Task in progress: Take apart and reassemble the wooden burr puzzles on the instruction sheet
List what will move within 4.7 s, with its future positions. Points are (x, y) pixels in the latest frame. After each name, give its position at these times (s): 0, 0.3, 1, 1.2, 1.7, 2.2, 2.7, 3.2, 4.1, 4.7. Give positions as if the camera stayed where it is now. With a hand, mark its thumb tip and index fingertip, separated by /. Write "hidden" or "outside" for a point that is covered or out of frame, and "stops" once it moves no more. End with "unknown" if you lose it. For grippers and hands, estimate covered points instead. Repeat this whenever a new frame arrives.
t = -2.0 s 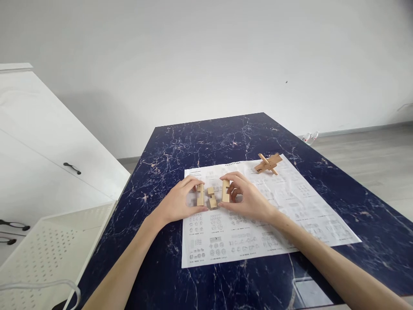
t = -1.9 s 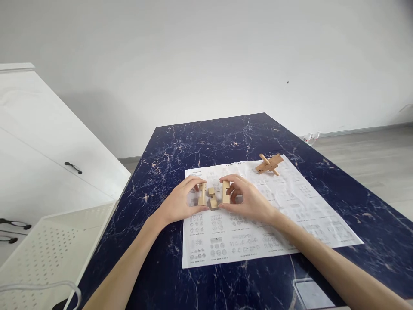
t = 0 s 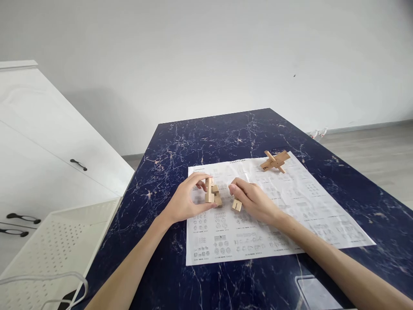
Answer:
notched wooden puzzle piece marked 3: (209, 190) (210, 188) (208, 184) (208, 182) (219, 187) (222, 186) (216, 190) (216, 179) (224, 183) (222, 188)
notched wooden puzzle piece marked 1: (237, 203) (233, 201) (228, 191) (222, 186) (224, 202) (222, 198) (228, 184) (238, 179) (222, 196) (221, 199)
left hand: (219, 205)/(214, 180) (218, 203)/(214, 177) (216, 196)/(211, 173) (215, 194)/(210, 173) (229, 211)/(224, 182) (230, 213)/(220, 182) (220, 193)/(220, 189) (214, 184)/(219, 175) (230, 202)/(224, 175) (232, 208)/(227, 180)
right hand: (230, 185)/(236, 197) (233, 181)/(234, 195) (228, 184)/(226, 192) (230, 184)/(228, 194) (232, 199)/(223, 201) (231, 197)/(223, 198) (234, 181)/(229, 190) (239, 176)/(234, 177) (228, 189)/(218, 179) (226, 198)/(224, 179)

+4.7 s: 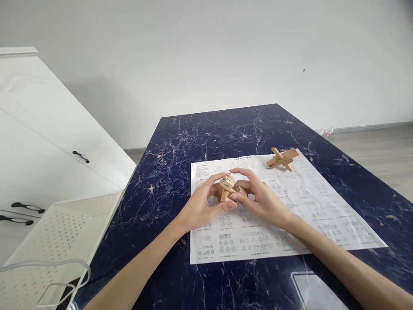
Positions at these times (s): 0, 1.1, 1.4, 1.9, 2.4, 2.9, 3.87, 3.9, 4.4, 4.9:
notched wooden puzzle piece marked 3: (226, 183) (227, 187) (226, 186) (226, 187) (224, 189) (225, 191) (225, 191) (225, 191) (215, 177) (209, 172)
notched wooden puzzle piece marked 1: (225, 195) (227, 205) (227, 205) (228, 206) (226, 209) (228, 209) (228, 209) (228, 209) (215, 183) (210, 178)
left hand: (237, 205)/(232, 175) (227, 189)/(233, 184) (226, 189)/(232, 182) (227, 191)/(232, 184) (228, 193)/(232, 189) (229, 186)/(227, 196) (227, 186)/(227, 197) (227, 186)/(229, 196) (225, 187)/(218, 174) (220, 180)/(211, 169)
right hand: (230, 194)/(228, 175) (227, 198)/(224, 192) (231, 197)/(223, 187) (231, 197)/(222, 187) (231, 197)/(220, 193) (229, 195)/(230, 207) (230, 194)/(234, 211) (230, 193)/(234, 210) (233, 185)/(233, 188) (222, 210)/(218, 185)

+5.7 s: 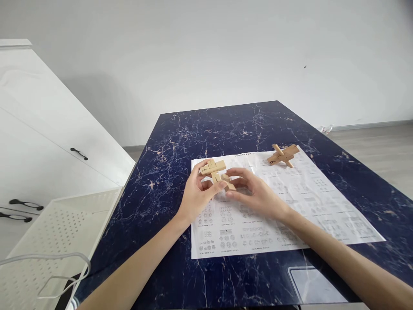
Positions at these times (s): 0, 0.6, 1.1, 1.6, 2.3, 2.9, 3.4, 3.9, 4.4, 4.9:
notched wooden puzzle piece marked 3: (213, 168) (224, 175) (226, 178) (228, 181) (226, 180) (220, 185) (218, 185) (217, 185) (216, 186) (219, 191)
notched wooden puzzle piece marked 1: (215, 176) (225, 185) (226, 188) (228, 193) (227, 191) (229, 197) (228, 198) (227, 197) (226, 198) (226, 205)
notched wooden puzzle piece marked 2: (228, 183) (235, 182) (236, 187) (233, 187) (232, 187) (230, 187) (231, 186) (231, 186) (230, 187) (233, 196)
left hand: (228, 183)/(214, 163) (238, 196)/(223, 167) (241, 200)/(227, 170) (241, 203)/(229, 175) (242, 202)/(228, 173) (242, 208)/(229, 182) (242, 209)/(229, 184) (243, 207)/(229, 184) (243, 210)/(231, 183) (242, 225)/(235, 186)
right hand: (226, 193)/(226, 174) (236, 184)/(226, 175) (234, 188)/(227, 175) (231, 186)/(229, 177) (236, 179)/(227, 178) (237, 186)/(234, 191) (234, 186)/(233, 196) (233, 186)/(232, 195) (233, 186)/(238, 201) (232, 195)/(229, 206)

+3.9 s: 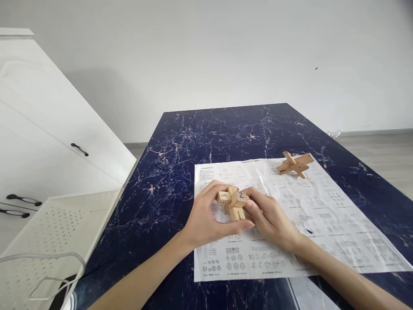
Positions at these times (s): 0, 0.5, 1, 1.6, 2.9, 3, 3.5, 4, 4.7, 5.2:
notched wooden puzzle piece marked 3: (225, 197) (225, 198) (228, 204) (227, 199) (228, 196) (227, 196) (228, 196) (263, 162) (284, 176) (291, 175)
notched wooden puzzle piece marked 1: (237, 212) (236, 213) (237, 222) (237, 218) (237, 196) (237, 195) (237, 193) (275, 164) (294, 177) (302, 180)
notched wooden puzzle piece marked 2: (241, 199) (240, 200) (244, 212) (243, 204) (245, 199) (245, 198) (244, 195) (266, 170) (278, 179) (300, 175)
left hand: (255, 226)/(240, 197) (255, 229)/(242, 196) (253, 246)/(247, 200) (256, 241)/(246, 200) (244, 211)/(242, 187) (244, 210)/(244, 190) (246, 208)/(246, 190) (230, 186)/(230, 181) (229, 184)/(231, 185) (231, 186)/(232, 185)
right hand: (243, 199)/(241, 207) (243, 199)/(248, 215) (243, 211)/(238, 221) (244, 206)/(244, 223) (247, 194)/(250, 215) (246, 195)/(249, 215) (245, 190)/(250, 211) (263, 172)/(263, 173) (280, 169)/(276, 178) (280, 174)/(275, 175)

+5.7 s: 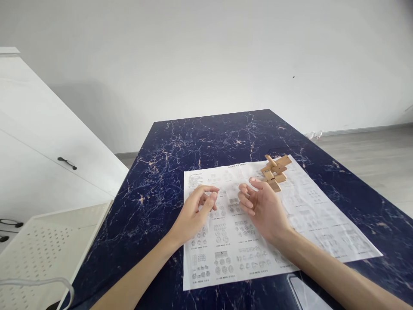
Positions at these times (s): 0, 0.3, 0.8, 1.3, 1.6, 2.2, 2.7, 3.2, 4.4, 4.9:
left hand: (217, 193)/(220, 194) (221, 198)/(224, 200) (222, 200)/(227, 204) (220, 199)/(225, 200) stops
right hand: (248, 181)/(254, 187) (235, 185)/(241, 200) (224, 198)/(228, 209) stops

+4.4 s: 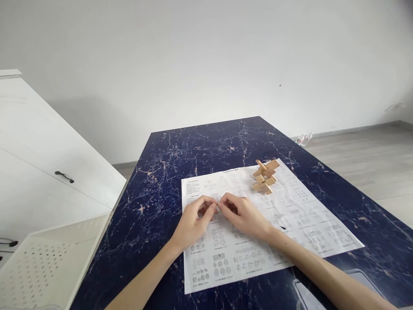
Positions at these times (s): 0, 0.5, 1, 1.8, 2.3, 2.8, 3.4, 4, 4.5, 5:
right hand: (220, 205)/(224, 215) (219, 204)/(224, 214) (219, 206)/(223, 215) (220, 206)/(223, 215) (228, 198)/(229, 204) (260, 170)/(262, 159) (262, 166)/(264, 160) (270, 163)/(264, 160) (275, 160)/(271, 154) (272, 160)/(267, 149)

